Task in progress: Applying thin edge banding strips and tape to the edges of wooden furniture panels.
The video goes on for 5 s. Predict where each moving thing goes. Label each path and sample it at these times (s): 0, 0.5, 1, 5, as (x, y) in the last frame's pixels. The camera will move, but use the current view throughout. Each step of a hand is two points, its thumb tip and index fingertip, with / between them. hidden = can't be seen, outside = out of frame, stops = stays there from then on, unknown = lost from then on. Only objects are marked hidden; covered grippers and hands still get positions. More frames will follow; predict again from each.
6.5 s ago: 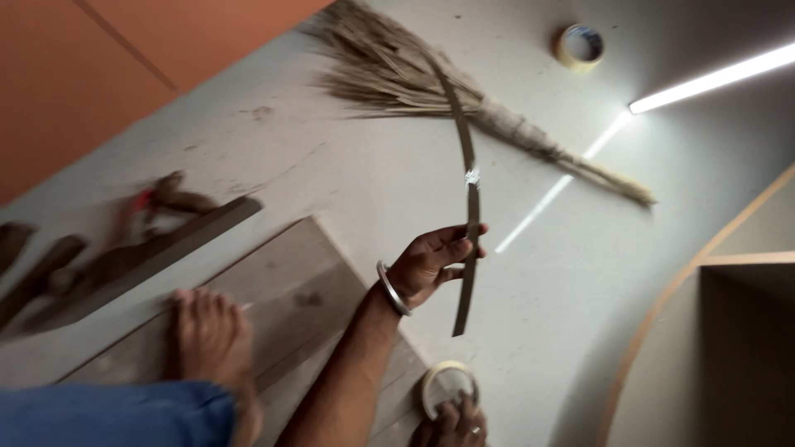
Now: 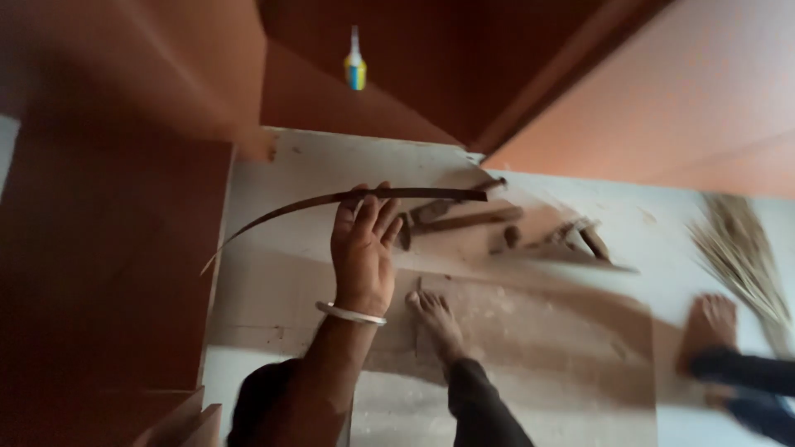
thin brown edge banding strip: (342, 196) (292, 175) hidden (273, 262)
left hand: (370, 202)/(368, 191) (296, 174)/(294, 170) (243, 127)/(239, 129) (207, 366)/(212, 356)

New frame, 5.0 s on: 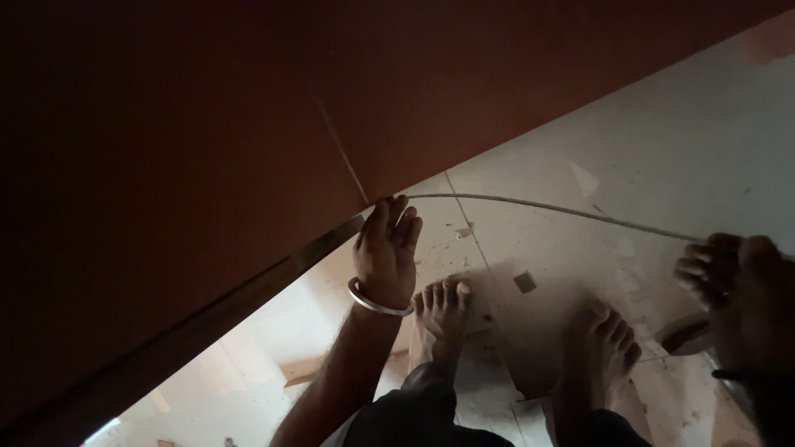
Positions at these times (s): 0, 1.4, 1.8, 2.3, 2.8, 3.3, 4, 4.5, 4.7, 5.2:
thin brown edge banding strip: (553, 209) (560, 127) (552, 132) stops
right hand: outside/(765, 245) (725, 47)/(759, 35) (746, 43)/(743, 30) (772, 34)/(756, 29) (758, 38)/(747, 33) (745, 55)/outside (558, 161)/(606, 104) (679, 64)/(723, 39) (720, 41)/(768, 24) (729, 37)/(757, 13)

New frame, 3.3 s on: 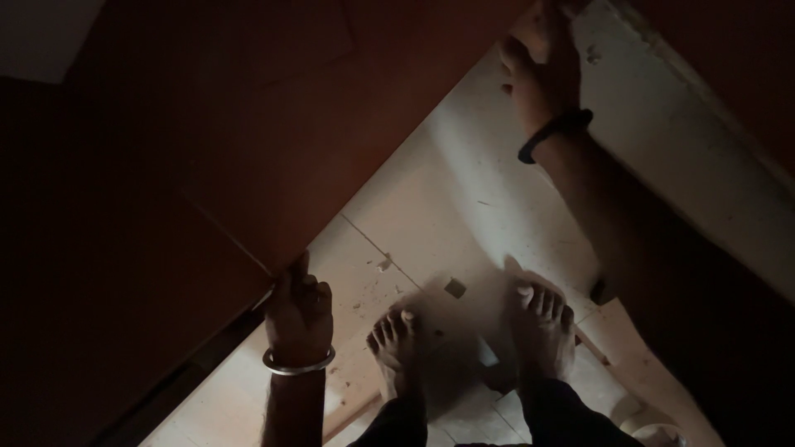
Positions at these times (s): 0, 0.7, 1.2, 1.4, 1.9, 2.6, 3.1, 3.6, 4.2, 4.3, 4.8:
thin brown edge banding strip: (395, 154) (394, 153) (394, 155) (395, 156) (393, 157) (388, 161) (395, 150) (396, 147) (406, 139) (410, 135) (397, 149)
left hand: (280, 267)/(287, 255) (281, 267)/(288, 254) (280, 268)/(290, 254) (283, 267)/(286, 251) (280, 275)/(284, 260) (291, 266)/(300, 259) (281, 288)/(284, 266) (304, 287)/(284, 261) (302, 280)/(286, 251) (297, 277)/(285, 250) (279, 275)/(288, 260)
right hand: (507, 47)/outside (409, 176)/(431, 116) (446, 76)/(488, 40) (471, 47)/(516, 17) (482, 41)/(506, 12) (403, 162)/(463, 87) (383, 219)/(414, 140) (402, 215)/(434, 141) (367, 222)/(405, 146) (366, 216)/(410, 140) (443, 102)/(482, 41)

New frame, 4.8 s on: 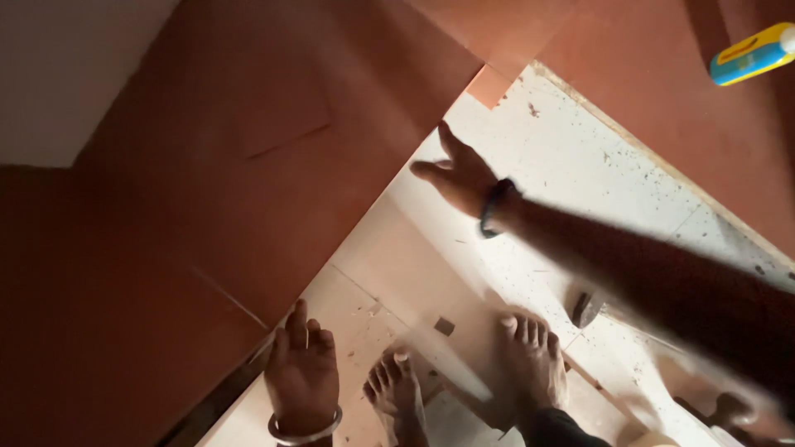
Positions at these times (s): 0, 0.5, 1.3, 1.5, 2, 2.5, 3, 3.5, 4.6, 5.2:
left hand: (276, 326)/(284, 311) (277, 311)/(289, 301) (277, 310)/(292, 300) (278, 310)/(292, 299) (281, 318)/(288, 298) (273, 331)/(272, 306) (278, 333)/(279, 311) (295, 333)/(283, 305) (316, 341)/(273, 318) (330, 328)/(270, 324)
right hand: (414, 158)/(442, 105) (448, 110)/(468, 84) (457, 96)/(470, 72) (443, 128)/(451, 106) (462, 114)/(442, 123) (459, 97)/(460, 84) (400, 170)/(418, 123) (378, 186)/(420, 142) (370, 256)/(394, 186) (444, 100)/(456, 72)

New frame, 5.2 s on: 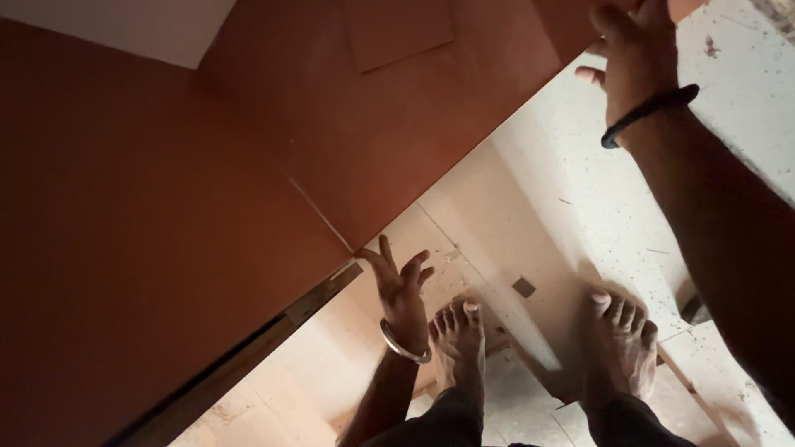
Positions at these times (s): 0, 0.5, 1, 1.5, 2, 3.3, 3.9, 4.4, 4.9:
thin brown edge banding strip: (491, 134) (487, 134) (489, 137) (488, 131) (491, 128) (489, 132) (504, 118) (507, 130) hidden
left hand: (411, 261)/(354, 247) (358, 260)/(364, 245) (349, 261)/(353, 246) (355, 245)/(367, 235) (357, 239)/(369, 233) (354, 240)/(367, 234) (358, 238)/(366, 231) (416, 242)/(435, 241) (687, 248)/(660, 252)
right hand: (594, 21)/outside outside outside (634, 8)/outside (592, 32)/outside (613, 11)/outside (669, 21)/(639, 21) (726, 84)/(693, 73) outside

